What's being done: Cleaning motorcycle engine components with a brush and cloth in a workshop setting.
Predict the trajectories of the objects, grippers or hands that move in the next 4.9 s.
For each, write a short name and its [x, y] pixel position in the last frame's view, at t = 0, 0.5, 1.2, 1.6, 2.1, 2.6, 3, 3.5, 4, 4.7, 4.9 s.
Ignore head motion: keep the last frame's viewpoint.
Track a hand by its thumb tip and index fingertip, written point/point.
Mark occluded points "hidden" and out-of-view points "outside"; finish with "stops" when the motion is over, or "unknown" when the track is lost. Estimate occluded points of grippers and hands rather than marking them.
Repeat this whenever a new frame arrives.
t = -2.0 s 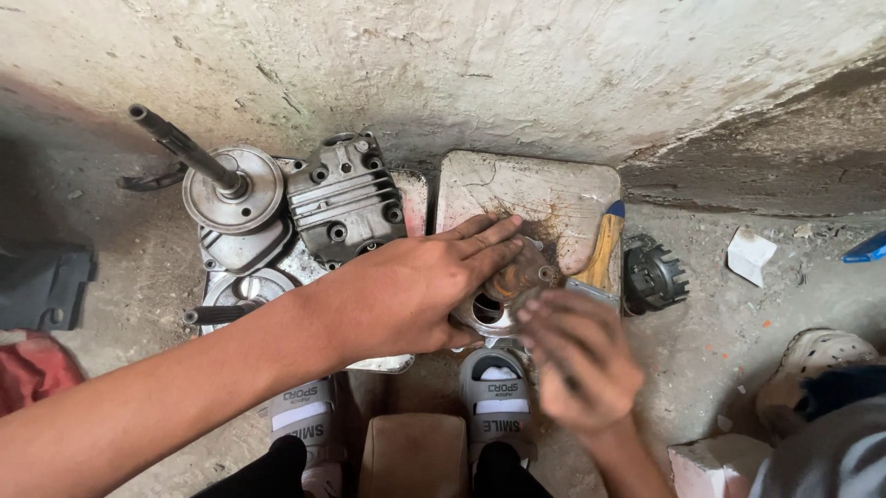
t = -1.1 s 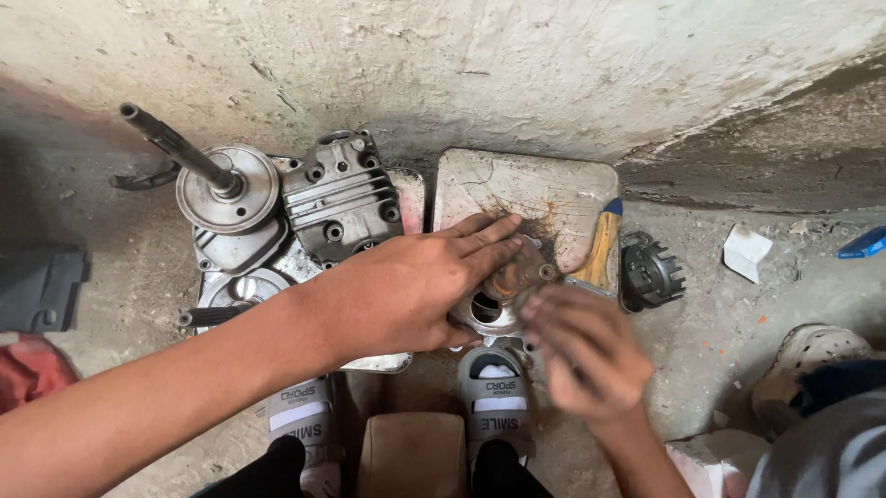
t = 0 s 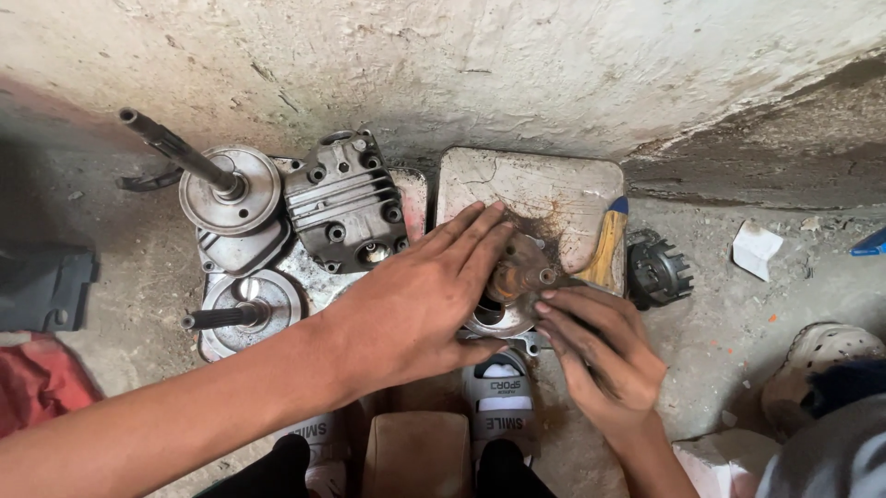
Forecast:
brown-grey piece of sandpaper: [554, 302] [551, 307] [590, 286] [587, 284] [540, 312] [535, 309] [569, 287] [543, 310] [551, 309] [534, 319] [569, 290]
left hand: [496, 348]/[498, 219] [485, 348]/[498, 231] [490, 352]/[501, 234] [490, 352]/[498, 234] [485, 351]/[498, 235] [475, 344]/[499, 232] [479, 347]/[505, 237] [476, 347]/[508, 244] [464, 345]/[504, 252] stops
right hand: [544, 327]/[545, 304] [496, 383]/[516, 346] [639, 273]/[623, 260] [628, 281]/[628, 264] [544, 340]/[558, 346] [512, 358]/[513, 329] [565, 327]/[550, 301] [546, 362]/[525, 333] [555, 357]/[534, 329] [526, 357]/[514, 343] [553, 324]/[551, 314]

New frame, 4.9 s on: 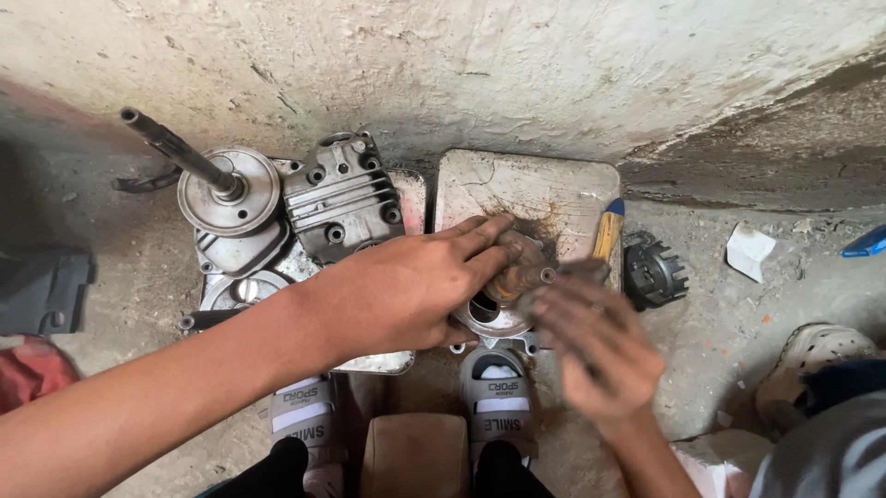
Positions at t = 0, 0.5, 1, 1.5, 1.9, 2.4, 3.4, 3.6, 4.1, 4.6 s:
brown-grey piece of sandpaper: [562, 284] [509, 326] [558, 288] [571, 306] [567, 285] [527, 310] [549, 296] [542, 298] [566, 276] [512, 325]
left hand: [457, 335]/[497, 246] [455, 336]/[505, 232] [461, 336]/[510, 230] [458, 331]/[509, 230] stops
right hand: [547, 318]/[545, 307] [495, 364]/[493, 344] [552, 316]/[544, 305] [586, 321]/[595, 310] [545, 322]/[549, 304] [504, 351]/[504, 333] [545, 333]/[532, 319] [548, 335]/[525, 320] [555, 310]/[549, 299] [503, 362]/[493, 348]

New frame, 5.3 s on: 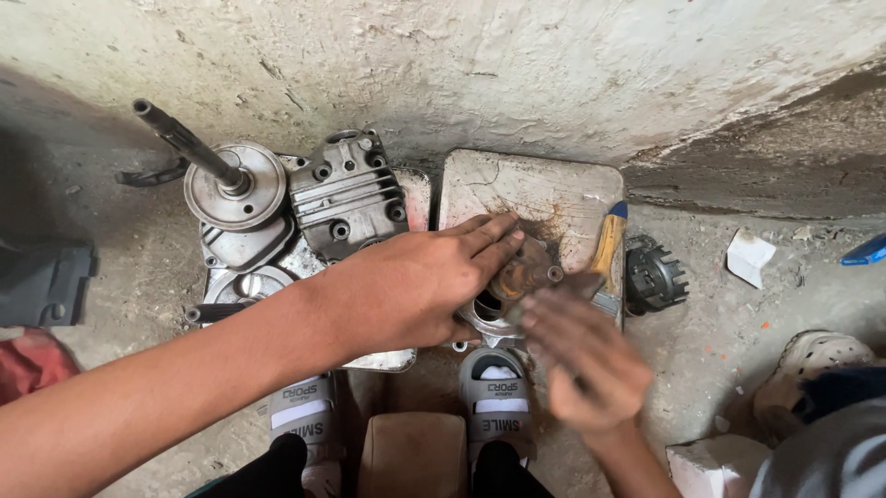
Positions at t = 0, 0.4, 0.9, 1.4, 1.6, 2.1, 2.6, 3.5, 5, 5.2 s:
brown-grey piece of sandpaper: [556, 293] [537, 304] [553, 290] [569, 269] [543, 293] [578, 264] [541, 302] [574, 273] [571, 264] [536, 296]
right hand: [540, 329]/[530, 311] [525, 341]/[520, 326] [551, 324]/[536, 315] [555, 308]/[548, 290] [529, 339]/[522, 320] [554, 305]/[549, 286] [510, 350]/[514, 332] [556, 307]/[552, 293] [558, 299]/[553, 283] [525, 333]/[519, 325]

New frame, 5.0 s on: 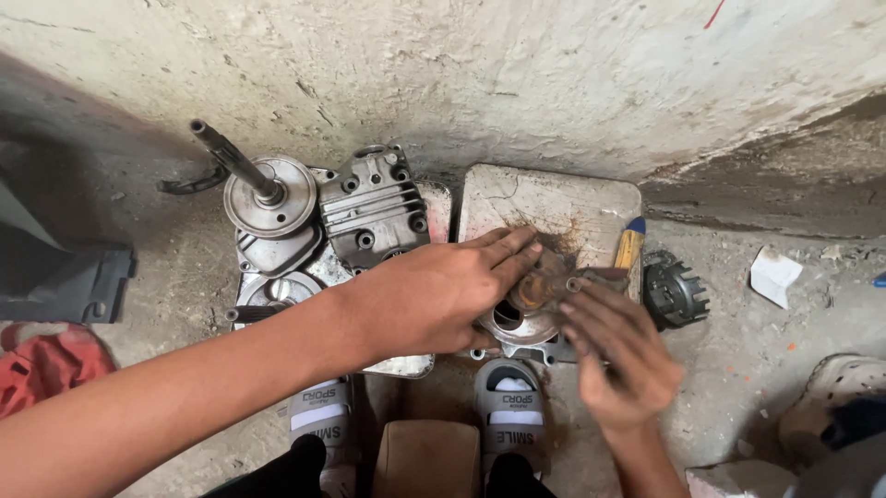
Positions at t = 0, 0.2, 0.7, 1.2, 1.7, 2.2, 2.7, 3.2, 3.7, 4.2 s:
brown-grey piece of sandpaper: [590, 285] [554, 314] [592, 290] [548, 326] [588, 305] [555, 323] [562, 316] [591, 298] [547, 329] [583, 299]
left hand: [479, 340]/[528, 244] [480, 344]/[526, 247] [482, 343]/[530, 246] [480, 343]/[527, 248] [487, 351]/[531, 250] stops
right hand: [576, 319]/[572, 302] [543, 351]/[537, 343] [573, 323]/[572, 307] [534, 363]/[530, 349] [561, 336]/[556, 323] [525, 365]/[528, 357] [542, 358]/[540, 336] [571, 333]/[567, 319] [517, 371]/[523, 357] [566, 334]/[560, 325]

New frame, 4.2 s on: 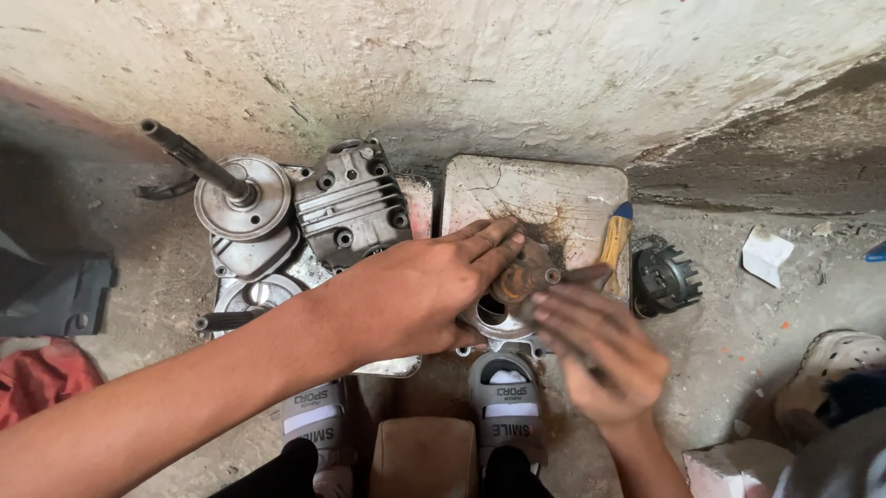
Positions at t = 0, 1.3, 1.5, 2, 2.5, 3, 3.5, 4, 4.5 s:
brown-grey piece of sandpaper: [568, 285] [545, 308] [583, 279] [556, 299] [563, 296] [579, 290] [552, 303] [582, 285] [540, 315]
right hand: [552, 321]/[546, 312] [517, 350]/[520, 335] [560, 314]/[558, 300] [535, 336]/[533, 328] [536, 335]/[536, 327] [581, 304]/[574, 299] [526, 340]/[530, 324] [556, 310]/[559, 300] [499, 364]/[505, 345]

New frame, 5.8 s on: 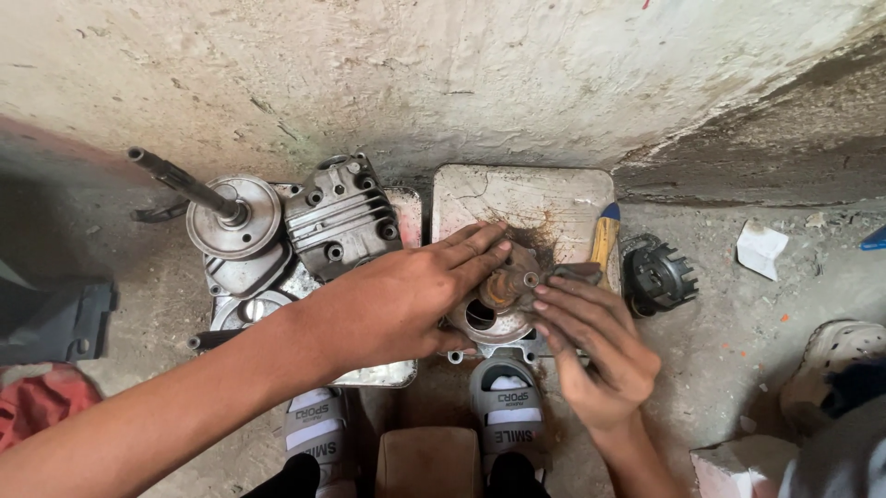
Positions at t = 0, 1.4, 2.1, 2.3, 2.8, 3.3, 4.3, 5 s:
brown-grey piece of sandpaper: [568, 282] [589, 306] [570, 306] [570, 303] [599, 315] [584, 320] [565, 307] [530, 329]
right hand: [542, 315]/[543, 298] [631, 299]/[629, 283] [589, 315]/[579, 305] [561, 321]/[557, 310] [643, 296]/[619, 281] [615, 321]/[607, 273] [526, 341]/[552, 297] [525, 353]/[529, 333]

